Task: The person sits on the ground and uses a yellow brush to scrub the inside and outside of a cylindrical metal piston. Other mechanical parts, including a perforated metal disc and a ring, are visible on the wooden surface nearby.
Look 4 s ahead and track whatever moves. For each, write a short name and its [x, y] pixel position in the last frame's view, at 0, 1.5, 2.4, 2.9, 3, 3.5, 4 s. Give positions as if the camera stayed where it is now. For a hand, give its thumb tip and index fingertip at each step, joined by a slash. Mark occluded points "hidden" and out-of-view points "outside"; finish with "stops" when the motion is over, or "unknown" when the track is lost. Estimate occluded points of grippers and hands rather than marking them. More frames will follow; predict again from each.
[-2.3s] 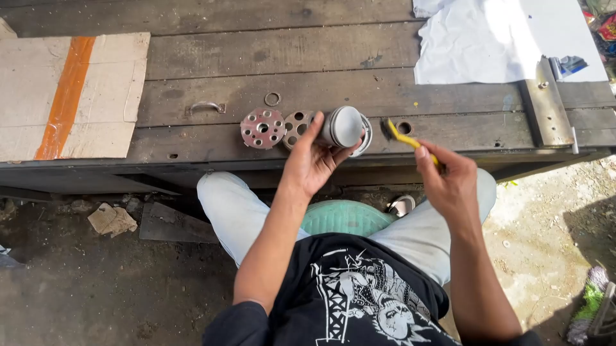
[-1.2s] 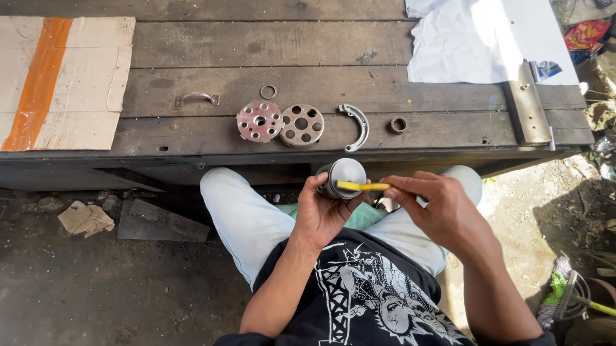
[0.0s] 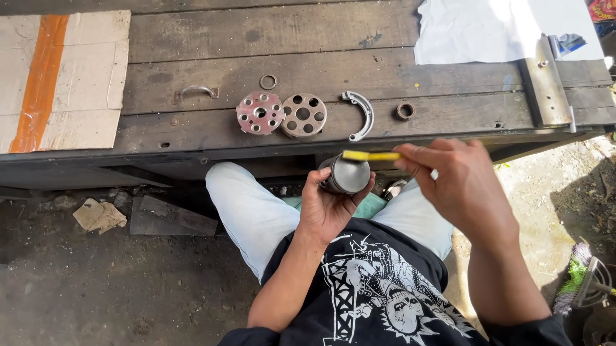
cylindrical metal piston: [346, 174] [344, 173] [344, 172] [340, 169] [334, 167] [332, 172] [331, 171]
yellow brush: [381, 157] [377, 164] [383, 181] [387, 179] [378, 193] stops
left hand: [328, 169]/[348, 159] [329, 167]/[345, 164] [327, 167]/[344, 163] [319, 162]/[345, 160] [319, 160]/[339, 163] [312, 155]/[340, 169] [313, 155]/[338, 168]
right hand: [399, 164]/[396, 146] [391, 174]/[386, 161] [404, 196]/[397, 181] [403, 196]/[399, 190] [396, 213]/[392, 201] [390, 215]/[385, 205] [389, 209]/[385, 200]

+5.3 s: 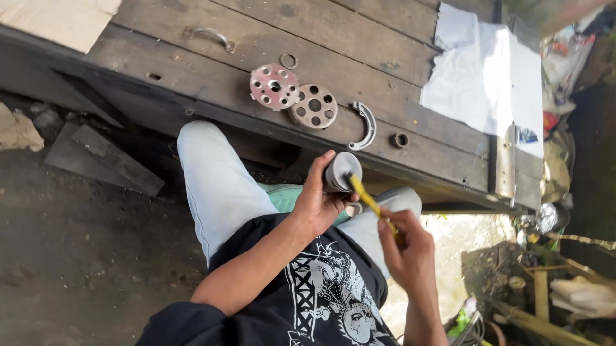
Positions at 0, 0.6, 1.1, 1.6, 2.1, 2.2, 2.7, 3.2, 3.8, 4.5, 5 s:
yellow brush: [372, 204] [386, 199] [389, 194] [385, 195] [383, 197] [370, 209] [370, 209] [375, 204] [382, 197] [390, 198] [380, 211]
right hand: [381, 224]/[379, 222] [393, 215]/[390, 216] [398, 212]/[394, 205] [392, 212]/[387, 208] [389, 215]/[386, 210] [377, 228]/[374, 222] [379, 229]/[375, 225] [384, 226]/[379, 218] [390, 213]/[384, 210] [398, 217]/[393, 211] [389, 229]/[382, 225]

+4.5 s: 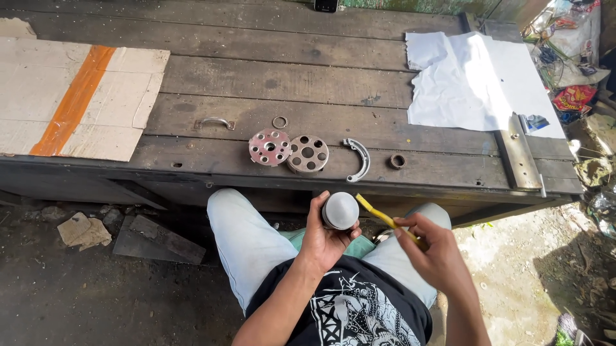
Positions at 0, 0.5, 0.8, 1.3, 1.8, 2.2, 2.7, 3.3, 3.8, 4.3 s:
yellow brush: [385, 219] [379, 234] [372, 239] [375, 236] [379, 228] [374, 242] [373, 240] [385, 224] [382, 222] [384, 217]
right hand: [396, 235]/[391, 230] [390, 249]/[384, 246] [384, 250]/[378, 247] [386, 250]/[380, 247] [392, 244]/[387, 242] [386, 256]/[381, 251] [387, 256]/[383, 251] [395, 241]/[390, 234] [392, 244]/[390, 236] [394, 230]/[391, 228]

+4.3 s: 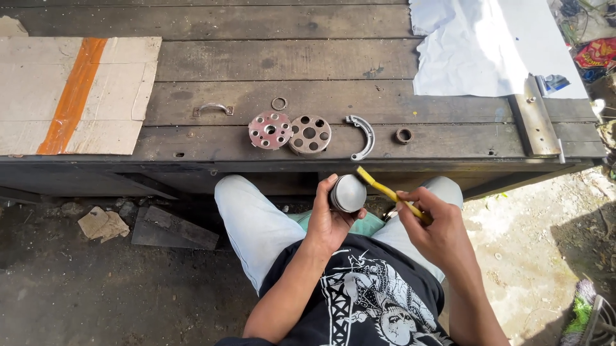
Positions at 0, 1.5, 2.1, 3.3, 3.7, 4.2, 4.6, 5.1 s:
yellow brush: [389, 193] [391, 199] [382, 215] [388, 205] [385, 211] [394, 204] [387, 216] [390, 217]
right hand: [400, 206]/[397, 204] [401, 219]/[398, 210] [395, 231]/[388, 224] [402, 224]/[398, 216] [397, 225]/[394, 222] [407, 219]/[404, 216] [400, 227]/[394, 222] [403, 226]/[396, 218]

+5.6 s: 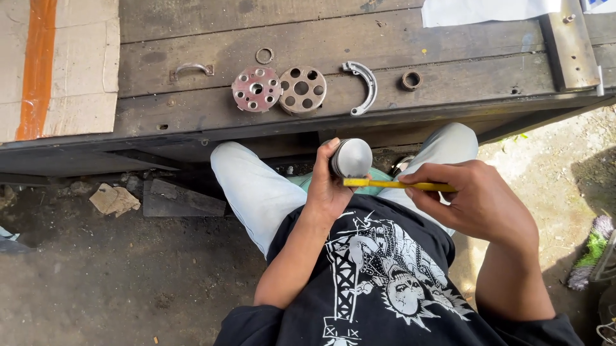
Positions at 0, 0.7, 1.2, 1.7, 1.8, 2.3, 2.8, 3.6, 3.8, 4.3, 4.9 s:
cylindrical metal piston: [350, 160] [349, 158] [335, 151] [340, 148] [344, 150] [334, 150] [331, 146] [351, 148] [355, 152] [348, 149] [347, 148]
yellow brush: [395, 185] [391, 179] [402, 159] [394, 168] [383, 168] [376, 172] [387, 168] [419, 145] [407, 153] [398, 156] [392, 157]
left hand: [336, 140]/[343, 144] [333, 138]/[347, 144] [314, 130]/[346, 145] [315, 133]/[344, 144] [318, 136]/[347, 148] [310, 133]/[338, 143] [304, 133]/[333, 138] [355, 152]/[357, 137] [371, 163]/[363, 138] [364, 160]/[354, 133] [357, 157]/[351, 134]
right hand: [408, 193]/[403, 185] [405, 190]/[397, 178] [411, 177]/[410, 168] [406, 175]/[406, 171] [394, 178]/[397, 170] [388, 175]/[388, 167] [399, 175]/[397, 166] [432, 153]/[430, 148] [419, 160]/[416, 155] [409, 163]/[407, 155] [403, 163]/[400, 158]

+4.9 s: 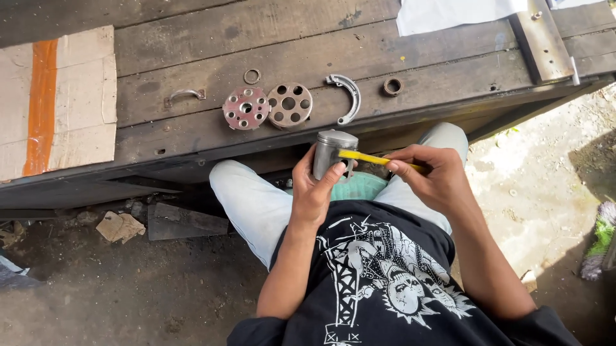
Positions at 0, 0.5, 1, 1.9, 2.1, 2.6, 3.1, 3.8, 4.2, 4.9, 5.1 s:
cylindrical metal piston: [335, 156] [331, 154] [330, 153] [336, 159] [337, 158] [347, 161] [353, 163] [345, 160] stops
yellow brush: [380, 161] [386, 158] [402, 147] [391, 159] [394, 157] [384, 162] [384, 164] [385, 160] [390, 159] [390, 157] [386, 161]
left hand: [346, 163]/[338, 143] [339, 160]/[337, 144] [338, 161]/[335, 148] [354, 167]/[328, 133] [356, 166]/[329, 134] [365, 169]/[338, 136] [372, 171]/[346, 140] [365, 167]/[338, 136] [363, 170]/[333, 138] stops
right hand: [390, 165]/[387, 161] [396, 164]/[395, 157] [412, 153]/[411, 151] [405, 166]/[402, 161] [408, 165]/[404, 160] [396, 169]/[392, 163] [395, 172]/[392, 165] [398, 166]/[395, 161] [403, 165]/[400, 160] [404, 163]/[401, 157] [400, 166]/[397, 161]

